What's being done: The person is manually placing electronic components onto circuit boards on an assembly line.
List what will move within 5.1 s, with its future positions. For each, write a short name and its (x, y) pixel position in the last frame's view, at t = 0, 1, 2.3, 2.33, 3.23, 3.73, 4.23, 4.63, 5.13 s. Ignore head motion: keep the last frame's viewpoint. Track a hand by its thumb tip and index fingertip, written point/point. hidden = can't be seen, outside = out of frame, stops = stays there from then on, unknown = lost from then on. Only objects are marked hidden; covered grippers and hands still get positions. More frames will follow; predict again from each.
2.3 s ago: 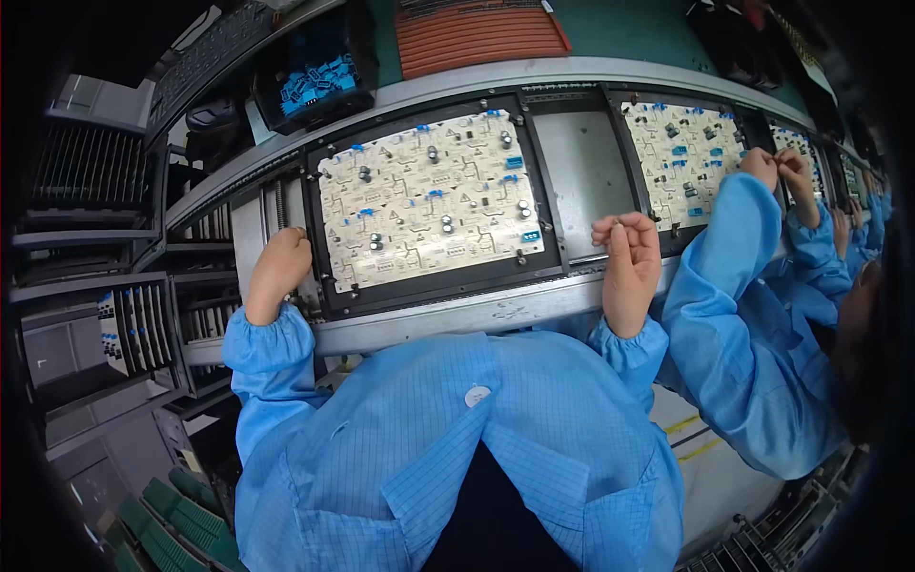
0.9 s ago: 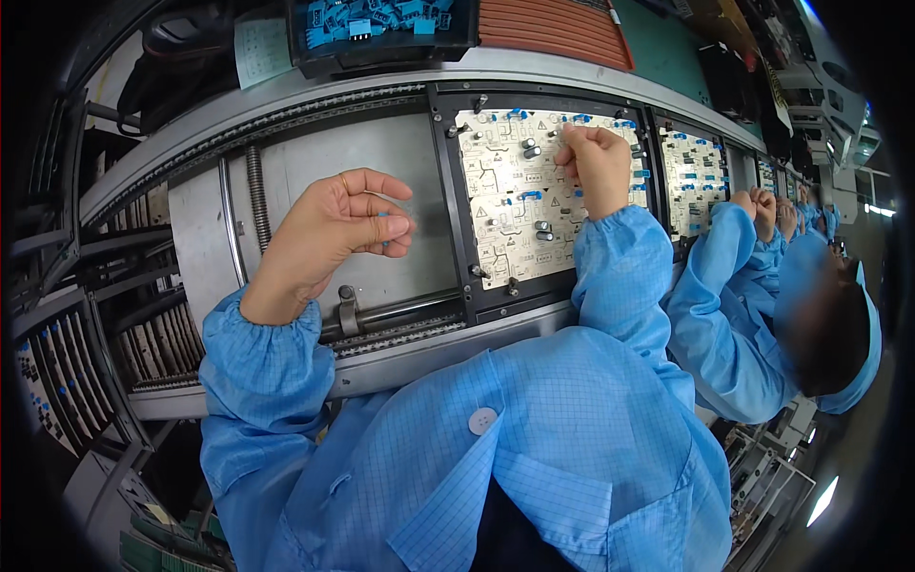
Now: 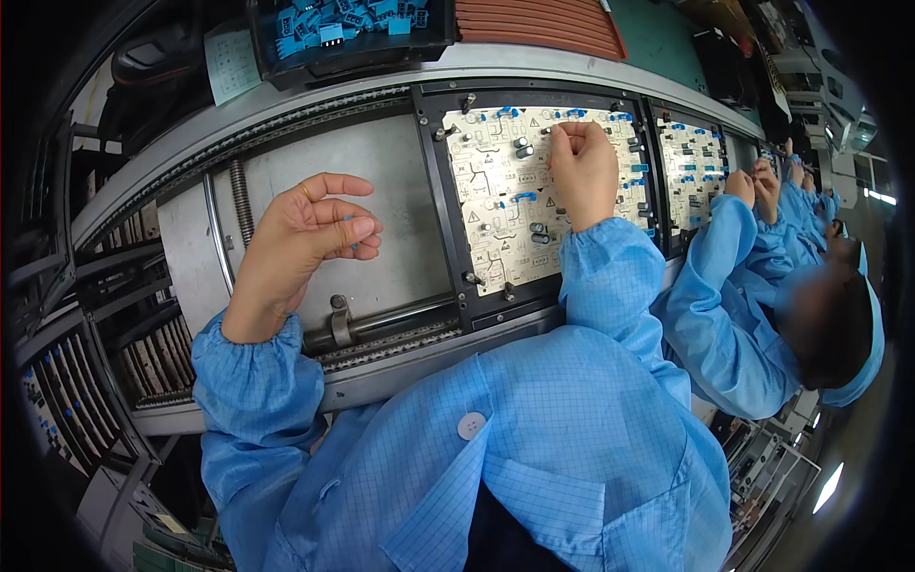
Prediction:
cream circuit board panel in black carrier: (548, 192) (548, 192) (564, 186) (567, 186) (556, 184) (554, 184) (544, 193) stops
blue plastic connector: hidden hidden (370, 193) (384, 193) (580, 168) hidden hidden hidden hidden
small black capacitor: hidden hidden hidden hidden (559, 325) (573, 319) (577, 332) (579, 319) (582, 312)
left hand: (370, 220)/(368, 194) (355, 216)/(355, 198) (368, 199)/(375, 175) (382, 199)/(387, 170) (566, 165)/(567, 154) (572, 165)/(560, 156) (567, 169)/(541, 171) (569, 168)/(544, 178) (576, 166)/(549, 175)
right hand: (556, 131)/(563, 133) (548, 149)/(559, 158) (495, 332)/(493, 323) (494, 333)/(492, 324) (563, 328)/(553, 318) (575, 338)/(561, 323) (582, 338)/(572, 326) (585, 327)/(575, 316) (587, 314)/(576, 306)

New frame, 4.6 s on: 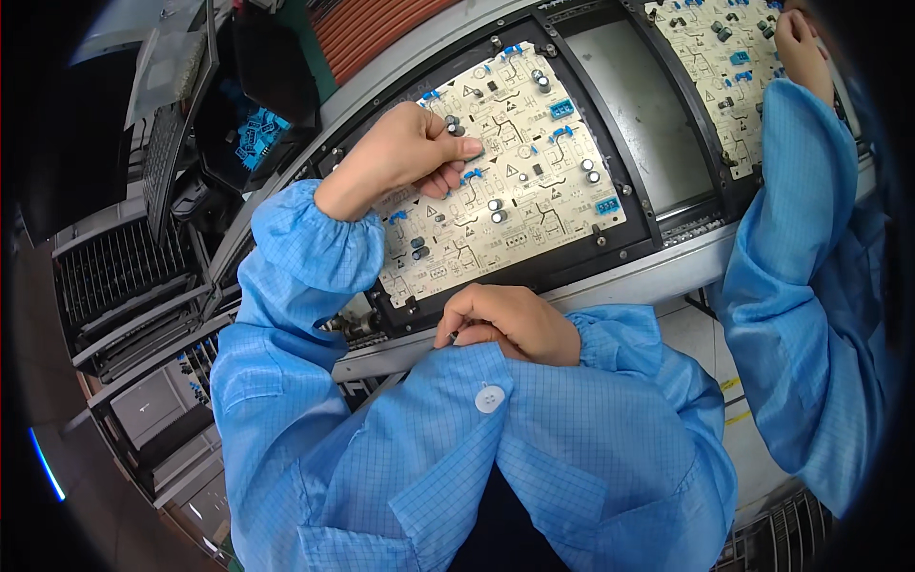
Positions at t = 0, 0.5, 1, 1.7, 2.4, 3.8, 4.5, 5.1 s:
small black capacitor: (453, 336) (456, 328) (511, 273) (545, 226) (514, 192) (508, 205) stops
left hand: (482, 144)/(455, 169) (493, 137)/(459, 164) (259, 119)/(256, 115) (251, 170)/(259, 164) (320, 253)/(329, 239) stops
right hand: (451, 346)/(456, 331) (454, 333)/(452, 322) (501, 287)/(491, 279) (528, 239)/(529, 229) (484, 196)/(501, 199) (483, 200)/(499, 203) (486, 206)/(504, 205) (492, 210)/(502, 204)

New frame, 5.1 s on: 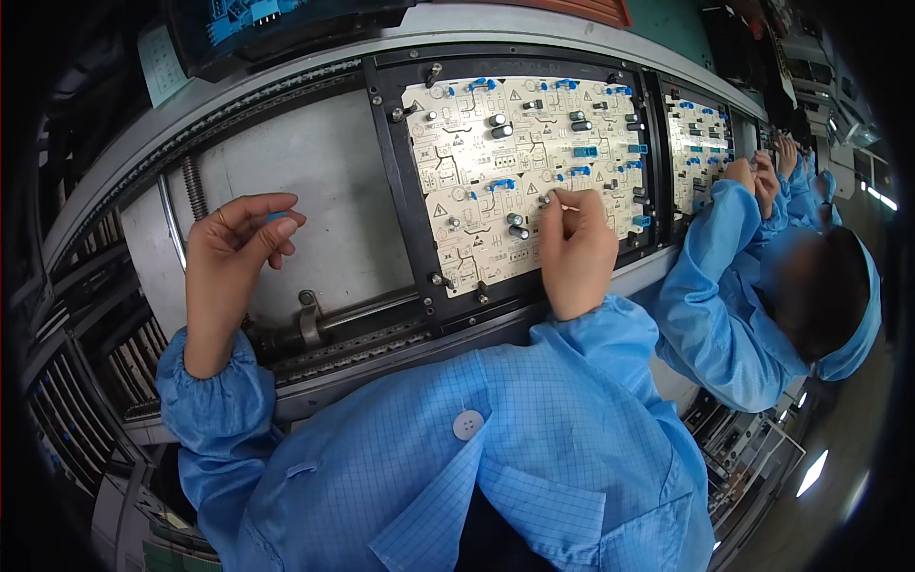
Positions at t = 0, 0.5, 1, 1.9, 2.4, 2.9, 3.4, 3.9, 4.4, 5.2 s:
cream circuit board panel in black carrier: (535, 176) (536, 172) (511, 160) (511, 160) (511, 160) (511, 160) (513, 161) (540, 172) stops
blue plastic connector: (276, 216) (287, 212) (612, 242) (614, 232) (606, 236) (603, 233) (600, 243) stops
left hand: (288, 219)/(295, 198) (273, 210)/(276, 176) (573, 237)/(575, 222) (568, 241)/(573, 236) (568, 232)/(552, 226) (561, 234)/(550, 253) (370, 135)/(313, 186) (340, 76)/(297, 118) outside (305, 215)/(314, 191)
right hand: (553, 204)/(561, 201) (655, 235)/(666, 218) (655, 220)/(656, 201) (666, 230)/(662, 217) (664, 233)/(666, 219) (662, 237)/(666, 224) (671, 239)/(670, 224) (654, 264)/(652, 247) (650, 258)/(646, 243) outside

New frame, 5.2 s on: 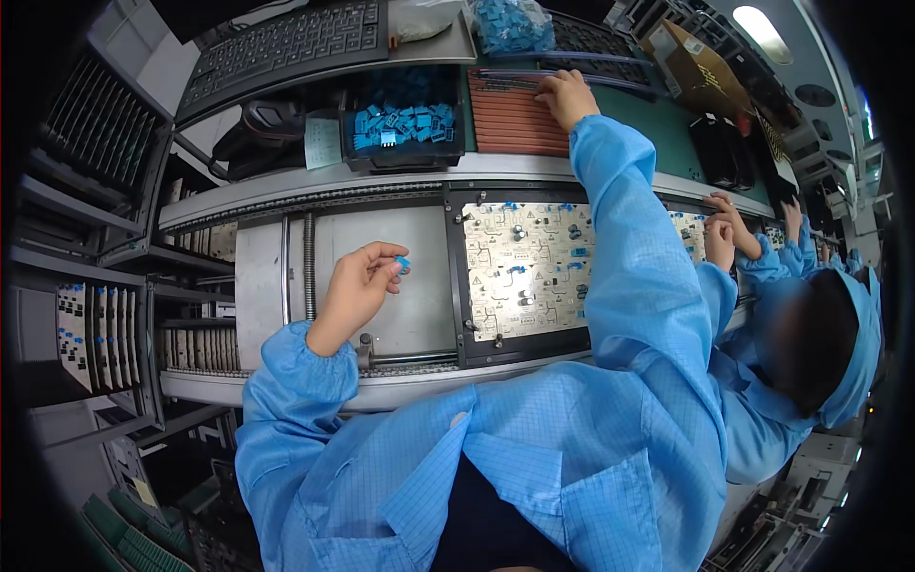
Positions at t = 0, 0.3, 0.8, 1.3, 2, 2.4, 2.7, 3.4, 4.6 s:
blue plastic connector: (403, 265) (414, 271) (473, 235) (531, 254) hidden hidden hidden (529, 254) (529, 254)
small black capacitor: hidden hidden (585, 239) (605, 311) (612, 317) (608, 323) (609, 321) (610, 306) (512, 232)
left hand: (397, 264)/(405, 253) (409, 276)/(414, 263) (460, 236)/(460, 226) (517, 252)/(521, 249) (515, 246)/(496, 246) (513, 255)/(495, 259) (509, 255)/(490, 259) (403, 120)/(403, 102) (404, 291)/(406, 288)
right hand: (543, 96)/(543, 90) (540, 91)/(537, 84) (599, 229)/(594, 224) (598, 310)/(597, 304) (601, 315)/(601, 309) (598, 325)/(598, 319) (597, 324)/(598, 317) (608, 304)/(608, 298) (518, 228)/(517, 233)

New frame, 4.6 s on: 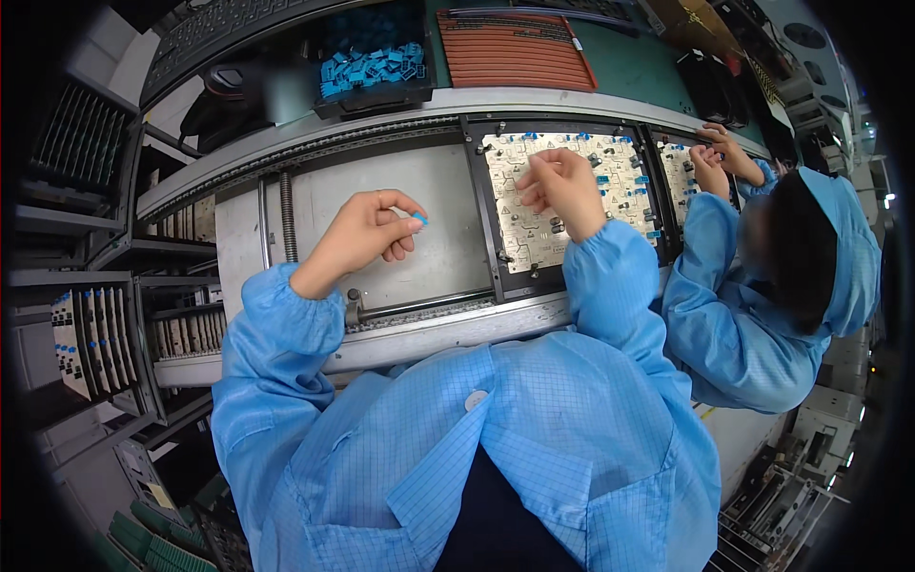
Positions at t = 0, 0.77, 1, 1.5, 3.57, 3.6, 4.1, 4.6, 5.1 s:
blue plastic connector: (420, 219) (397, 232) (395, 233) (396, 234) (451, 208) (475, 207) (568, 245) stops
small black capacitor: (532, 157) (516, 149) (515, 150) (512, 152) (513, 150) (513, 150) (513, 150) (513, 150) hidden
small black capacitor: hidden hidden hidden hidden (655, 226) (652, 237) (624, 279) (605, 281) (599, 283)
left hand: (422, 231)/(423, 228) (403, 221)/(406, 222) (402, 222)/(405, 225) (400, 225)/(404, 226) (439, 210)/(440, 198) (460, 211)/(462, 198) (557, 246)/(557, 240) (551, 244)/(555, 238) (556, 254)/(560, 245)

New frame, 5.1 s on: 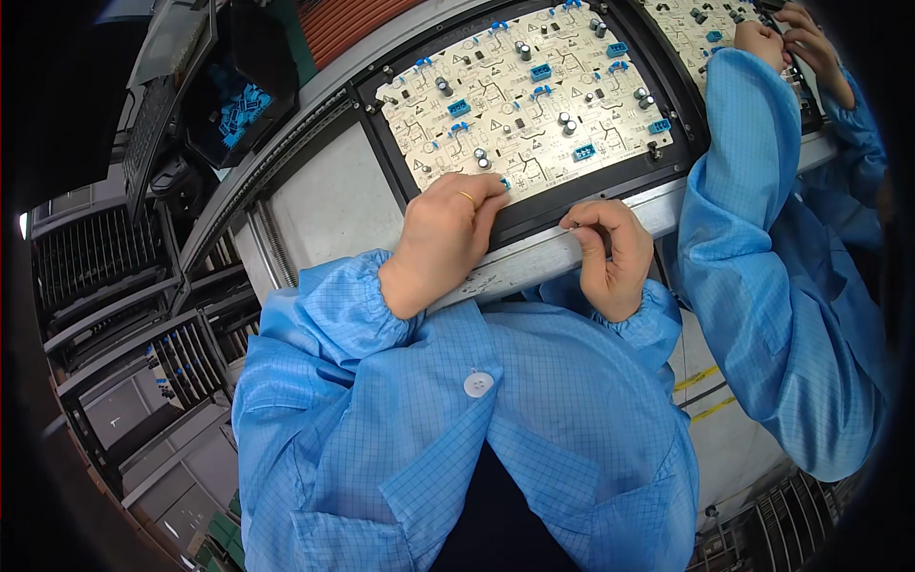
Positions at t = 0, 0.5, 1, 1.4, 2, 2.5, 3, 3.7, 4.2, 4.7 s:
small black capacitor: (576, 226) (574, 232) (599, 211) (511, 193) (477, 156) (472, 157) (471, 163) (476, 165) (482, 161) (446, 157)
left hand: (499, 200)/(498, 188) (500, 187)/(464, 202) (504, 184)/(468, 207) (324, 212)/(331, 236) (339, 255)/(339, 263) (338, 261)/(338, 267) (338, 262)/(336, 267) (337, 259)/(337, 264) stops
right hand: (583, 222)/(580, 214) (580, 226)/(580, 220) (599, 218)/(598, 206) (525, 196)/(528, 183) (477, 157)/(491, 157) (475, 150)/(490, 158) (475, 157)/(493, 161) (485, 159)/(498, 160) (488, 158)/(501, 160) (476, 184)/(459, 176)

